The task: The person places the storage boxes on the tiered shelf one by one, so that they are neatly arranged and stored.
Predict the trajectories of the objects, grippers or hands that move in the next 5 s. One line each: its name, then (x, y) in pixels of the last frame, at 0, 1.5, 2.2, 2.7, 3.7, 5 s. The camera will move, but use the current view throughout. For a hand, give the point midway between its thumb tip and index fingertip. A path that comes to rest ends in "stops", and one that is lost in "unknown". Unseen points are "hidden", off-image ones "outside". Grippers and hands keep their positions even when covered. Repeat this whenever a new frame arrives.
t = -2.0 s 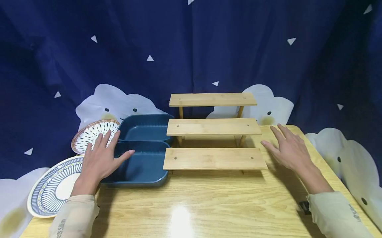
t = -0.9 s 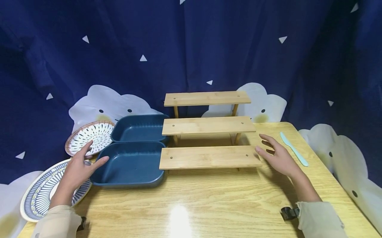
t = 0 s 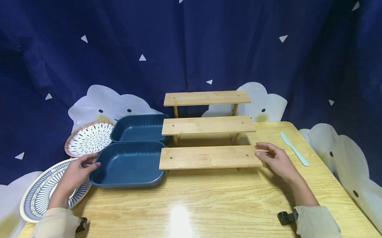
dark teal plastic storage box: (127, 164) (125, 165) (119, 160) (118, 147) (139, 132) (172, 119)
left hand: (102, 159) (96, 158) (86, 154) (83, 147) (101, 131) (135, 115)

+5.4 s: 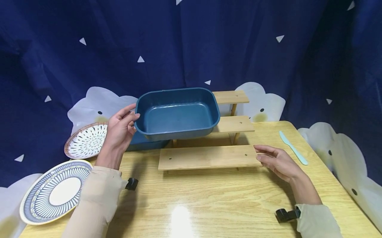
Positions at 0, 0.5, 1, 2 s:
dark teal plastic storage box: (177, 114) (186, 110) (192, 103) (193, 96)
left hand: (141, 109) (151, 102) (157, 98) (160, 90)

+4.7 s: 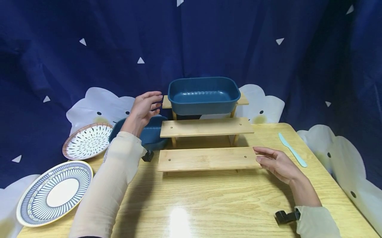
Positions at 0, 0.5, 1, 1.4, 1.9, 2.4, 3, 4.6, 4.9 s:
dark teal plastic storage box: (146, 133) (146, 133) (146, 133) (146, 133) (146, 133) (146, 133) (139, 134) (124, 134) (124, 135)
left hand: (164, 94) (151, 106) (135, 116) (121, 123) (115, 131) (113, 134) (114, 138) (92, 143) (90, 144)

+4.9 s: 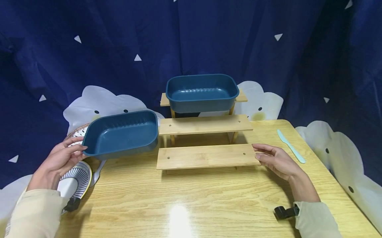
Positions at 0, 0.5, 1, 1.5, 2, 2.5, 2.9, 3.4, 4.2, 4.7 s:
dark teal plastic storage box: (121, 134) (119, 138) (117, 141) (115, 140) (132, 140) (158, 141) (173, 140) (189, 145) (204, 150) hidden
left hand: (87, 143) (83, 145) (77, 146) (74, 144) (91, 141) (117, 142) (132, 142) (148, 146) (165, 152) unknown

